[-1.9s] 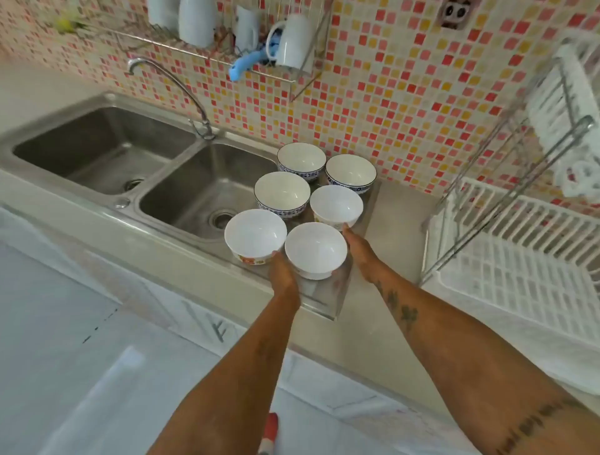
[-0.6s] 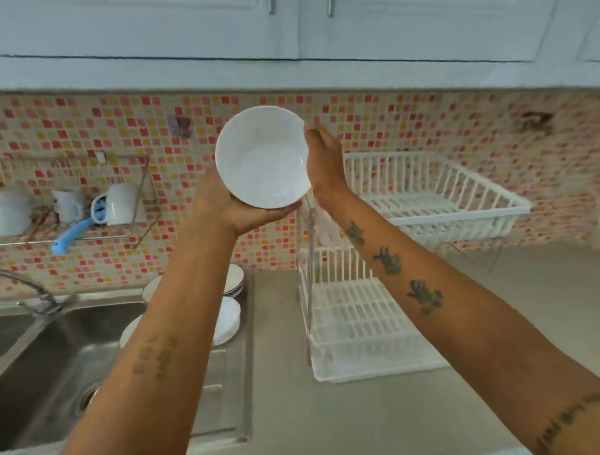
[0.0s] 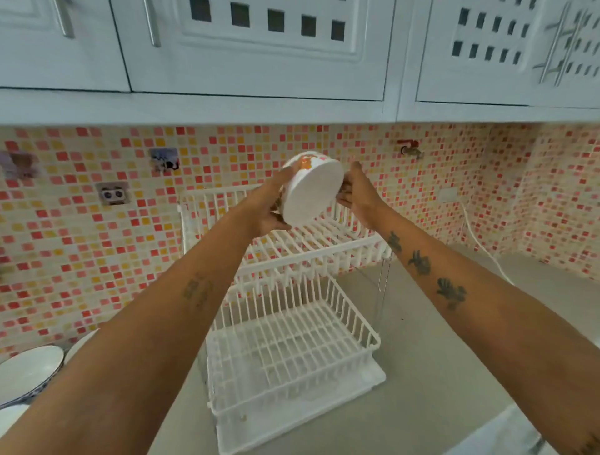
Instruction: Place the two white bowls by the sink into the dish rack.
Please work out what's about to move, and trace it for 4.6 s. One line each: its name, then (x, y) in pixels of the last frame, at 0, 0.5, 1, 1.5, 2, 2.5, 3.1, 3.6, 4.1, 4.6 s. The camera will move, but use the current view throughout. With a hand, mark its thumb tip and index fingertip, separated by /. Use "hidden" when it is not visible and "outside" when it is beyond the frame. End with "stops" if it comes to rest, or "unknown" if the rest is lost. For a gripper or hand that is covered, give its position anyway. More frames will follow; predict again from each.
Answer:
white bowl with cartoon print: (312, 188) (359, 212) (355, 222) (141, 292) stops
white bowl with cartoon print: outside outside outside outside outside outside outside outside outside (279, 173)
left hand: (297, 167)/(298, 182) (340, 226)/(316, 203) (327, 246)/(313, 213) (328, 224)/(302, 192) outside outside outside outside outside (250, 162)/(275, 182)
right hand: (352, 161)/(326, 179) (334, 196)/(339, 211) (339, 217)/(340, 219) (341, 193)/(336, 197) outside outside outside outside (68, 230)/(41, 237) (320, 159)/(309, 162)

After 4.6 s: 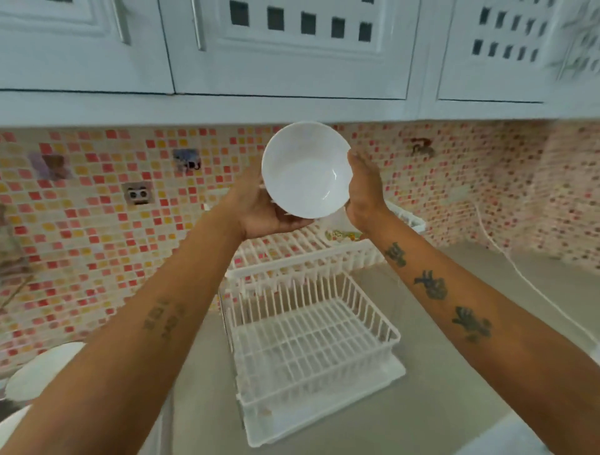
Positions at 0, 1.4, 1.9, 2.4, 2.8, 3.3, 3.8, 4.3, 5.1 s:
white bowl with cartoon print: (307, 170) (356, 222) (352, 223) (344, 224) stops
white bowl with cartoon print: outside outside outside outside outside outside (85, 399) (88, 395) (36, 228)
left hand: (282, 159)/(303, 179) (347, 199)/(323, 193) (343, 205)/(324, 202) (292, 181)/(287, 192) (55, 231)/(72, 237) (37, 397)/(57, 418) (98, 417)/(105, 430) (103, 422)/(103, 422) (60, 217)/(101, 214)
right hand: (346, 157)/(335, 160) (363, 205)/(367, 207) (363, 204)/(361, 212) (362, 174)/(357, 191) (124, 196)/(116, 213) (69, 359)/(89, 355) (129, 380)/(136, 376) (145, 377)/(136, 369) (149, 192)/(128, 175)

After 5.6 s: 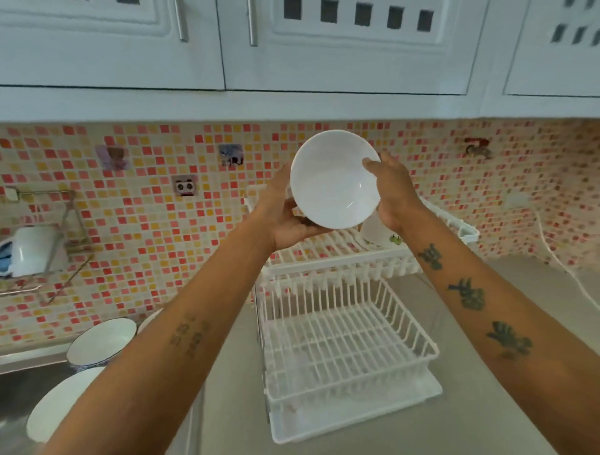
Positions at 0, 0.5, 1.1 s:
white bowl with cartoon print: (336, 179) (402, 178) (395, 212)
left hand: (305, 167)/(318, 187) (404, 189)/(379, 170) (399, 222)/(385, 191)
right hand: (363, 161)/(358, 154) (447, 156)/(414, 171) (405, 188)/(409, 203)

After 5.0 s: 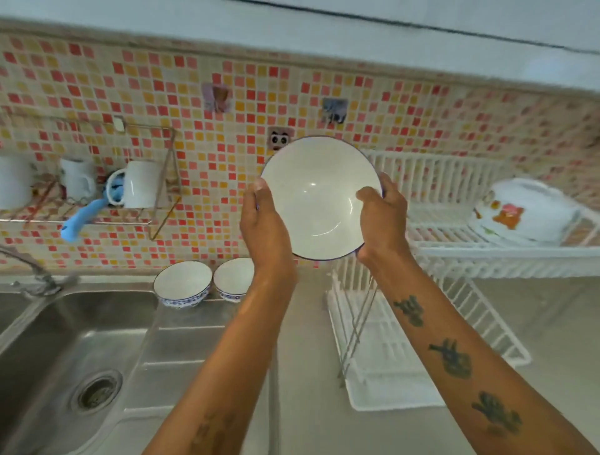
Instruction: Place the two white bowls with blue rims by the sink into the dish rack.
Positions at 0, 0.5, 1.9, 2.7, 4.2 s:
white bowl with blue rim: (321, 198) (506, 165) (456, 199) (463, 216) (458, 226)
left hand: (259, 182)/(263, 173) (463, 117)/(484, 145) (463, 169)/(420, 176) (461, 223)/(441, 196) (291, 176)/(291, 186)
right hand: (360, 195)/(357, 167) (547, 160)/(566, 130) (479, 177)/(444, 183) (484, 224)/(443, 187) (308, 151)/(294, 131)

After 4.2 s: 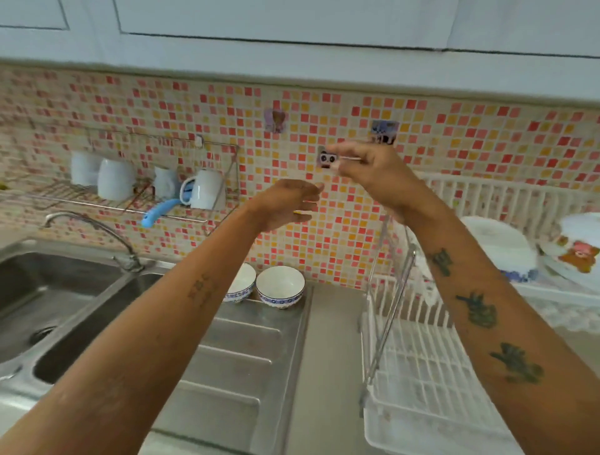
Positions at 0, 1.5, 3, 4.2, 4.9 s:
white bowl with blue rim: (280, 286) (282, 287) (487, 164) (489, 234) (471, 238)
left hand: (323, 188)/(323, 198) (267, 299)/(264, 292) (423, 129)/(482, 166) (531, 259)/(482, 203) (517, 260)/(470, 205)
right hand: (332, 164)/(324, 146) (294, 300)/(298, 291) (533, 190)/(548, 132) (535, 193)/(500, 215) (513, 210)/(486, 227)

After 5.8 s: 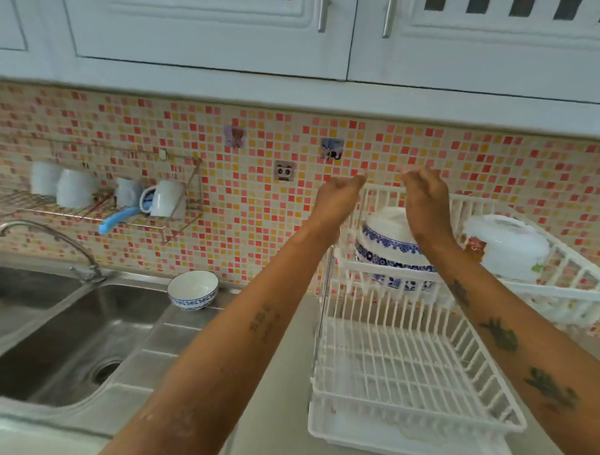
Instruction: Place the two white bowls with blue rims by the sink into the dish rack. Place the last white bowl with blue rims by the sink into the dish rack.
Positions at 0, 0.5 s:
left hand: (363, 178)/(361, 189) (182, 215)/(192, 231)
right hand: (402, 171)/(393, 176) (200, 194)/(199, 199)

